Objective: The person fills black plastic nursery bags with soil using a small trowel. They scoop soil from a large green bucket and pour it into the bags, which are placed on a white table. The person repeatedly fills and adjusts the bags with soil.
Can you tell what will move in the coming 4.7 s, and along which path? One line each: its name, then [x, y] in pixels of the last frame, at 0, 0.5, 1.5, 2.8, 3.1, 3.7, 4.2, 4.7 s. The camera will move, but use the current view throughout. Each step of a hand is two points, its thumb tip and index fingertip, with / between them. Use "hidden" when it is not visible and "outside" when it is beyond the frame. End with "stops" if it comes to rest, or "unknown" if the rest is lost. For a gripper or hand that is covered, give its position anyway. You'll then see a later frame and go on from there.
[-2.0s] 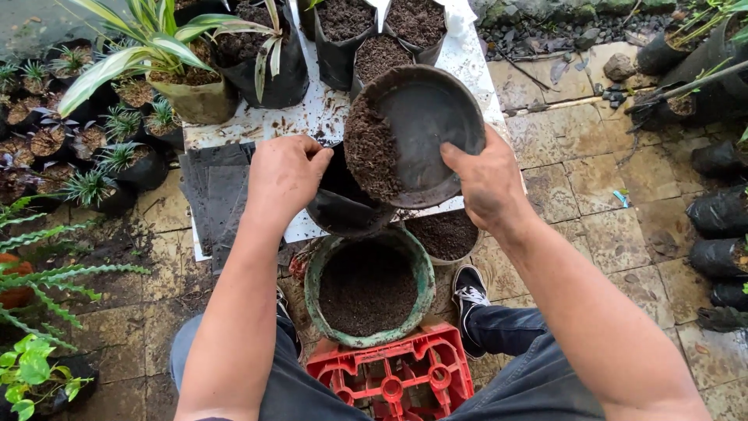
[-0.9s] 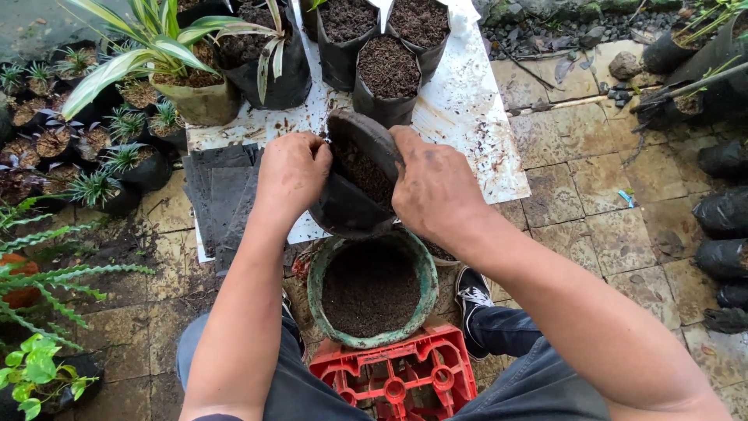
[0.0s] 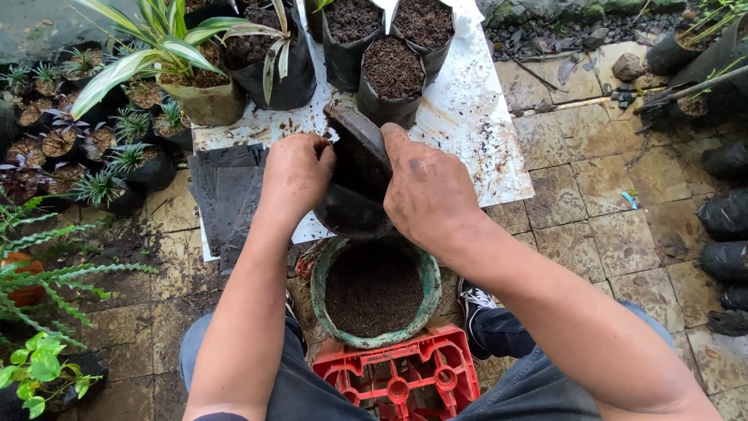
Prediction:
round dark plastic scoop dish: [360, 150] [376, 138] [417, 81] stops
open black plastic nursery bag: [352, 201] [353, 194] [364, 193] [363, 192] [357, 191] [351, 196] [355, 197] [357, 192]
left hand: [327, 151]/[331, 153] [328, 154]/[332, 157] [347, 173]/[322, 178] [342, 182]/[326, 213] [341, 171]/[307, 163] [329, 171]/[328, 179] [334, 159]/[325, 176] [340, 159]/[337, 155]
right hand: [410, 167]/[390, 124] [416, 144]/[408, 118] [455, 90]/[428, 130] [389, 167]/[390, 169] [359, 226]/[368, 200] [383, 214]/[375, 226] [383, 226]/[376, 241] [368, 232]/[371, 232]

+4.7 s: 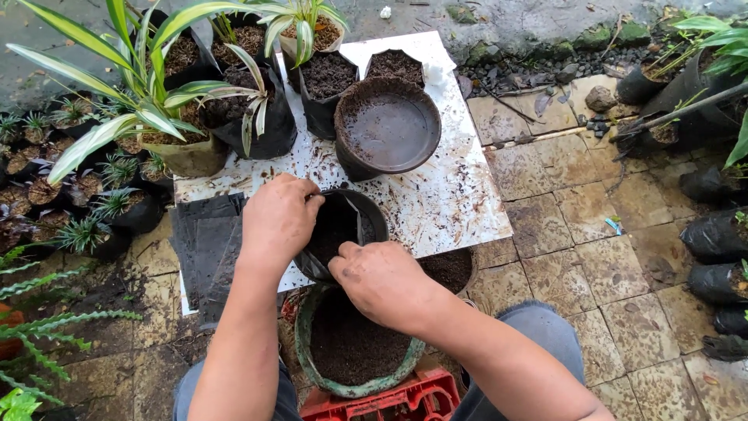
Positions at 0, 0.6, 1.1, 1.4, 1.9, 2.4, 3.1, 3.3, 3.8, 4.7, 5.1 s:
round dark plastic scoop dish: [388, 124] [388, 124] [388, 124] [389, 122] [429, 295] [353, 310] [336, 307] [343, 324] [343, 310] [346, 317] [356, 323]
left hand: [318, 200]/[316, 196] [326, 198]/[320, 197] [336, 206]/[333, 206] [354, 278]/[346, 264] [333, 193]/[324, 196] [291, 191]/[282, 203] [318, 326]/[320, 330] [316, 315]/[308, 318] [323, 317]/[320, 312] [303, 314]/[298, 318] [298, 321]/[292, 303]
right hand: [347, 272]/[350, 272] [347, 265]/[347, 274] [420, 141]/[407, 171] [421, 158]/[412, 156] [468, 291]/[474, 285] [384, 308]/[374, 294] [359, 310]/[361, 313] [356, 330]/[359, 321] [368, 315]/[363, 304] [358, 319]/[349, 310] [381, 323]/[376, 321]

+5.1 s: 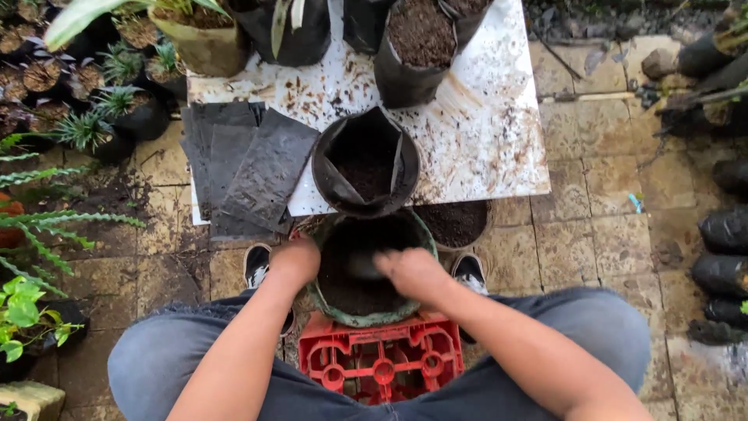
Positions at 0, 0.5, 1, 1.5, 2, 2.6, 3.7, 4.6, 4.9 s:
round dark plastic scoop dish: [369, 264] [358, 262] [370, 239] [354, 233] [362, 258] [378, 228] [423, 259] [409, 260] [416, 251]
left hand: [303, 255]/[299, 237] [308, 258]/[298, 240] [307, 259]/[302, 237] [308, 258]/[303, 237] [312, 254]/[307, 247] [314, 257]/[308, 253] [318, 261]/[313, 259] [322, 258]/[314, 256] [324, 259]/[315, 259]
right hand: [393, 268]/[387, 266] [384, 274]/[374, 264] [355, 252]/[346, 238] [350, 230]/[348, 228] [371, 259]/[359, 253] [399, 242]/[386, 224] [428, 272]/[437, 256] [413, 266]/[416, 261] [425, 252]/[430, 249]

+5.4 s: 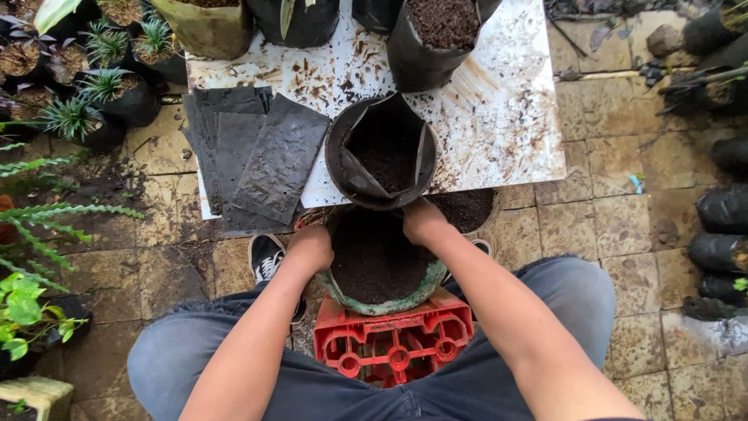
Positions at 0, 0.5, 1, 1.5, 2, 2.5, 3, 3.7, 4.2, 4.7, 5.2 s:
round dark plastic scoop dish: [418, 235] [419, 231] [420, 227] [416, 229] [412, 231] [408, 234] [397, 236] hidden hidden [399, 243] [391, 228]
right hand: [408, 220]/[410, 214] [373, 243]/[379, 249] [427, 248]/[434, 230] [430, 239]/[428, 220] [386, 210]/[386, 207] [367, 238]/[373, 247] [418, 258]/[416, 248] [423, 247]/[423, 238] [376, 221]/[378, 219] [358, 257]/[364, 259] [415, 246]/[403, 228]

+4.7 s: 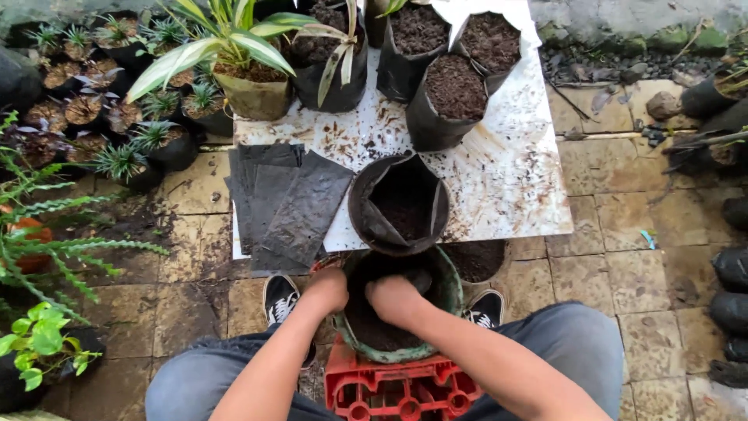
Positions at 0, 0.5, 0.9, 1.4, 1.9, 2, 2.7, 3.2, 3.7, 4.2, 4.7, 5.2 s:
round dark plastic scoop dish: [414, 282] [406, 266] [410, 268] [415, 271] [388, 303] [391, 291] [411, 296] [412, 297] [414, 299] stops
right hand: [374, 294]/[379, 296] [428, 285]/[417, 267] [408, 259]/[403, 253] [379, 269]/[383, 273] [402, 308]/[392, 301] [418, 299]/[403, 287] [434, 314]/[429, 295] [437, 315]/[434, 301] [439, 319]/[437, 306] [440, 324]/[437, 311] [440, 324]/[439, 315] [442, 319]/[443, 312]

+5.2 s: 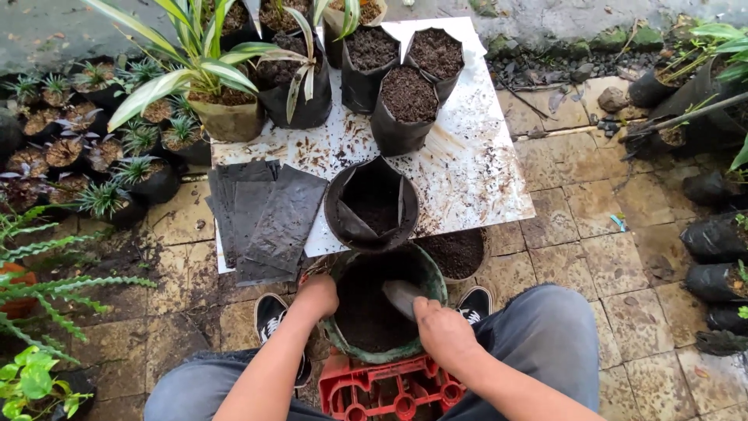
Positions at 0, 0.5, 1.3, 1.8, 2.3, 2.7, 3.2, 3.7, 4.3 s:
round dark plastic scoop dish: [403, 299] [398, 293] [404, 297] [396, 293] [406, 295] [405, 291] [394, 281] [398, 296] [412, 294]
right hand: [427, 316]/[427, 309] [424, 315]/[422, 301] [426, 315]/[427, 311] [424, 317]/[421, 308] [425, 314]/[425, 312] [430, 313]/[430, 306] [419, 305]/[413, 291] [412, 312]/[415, 301] [424, 300]/[430, 290]

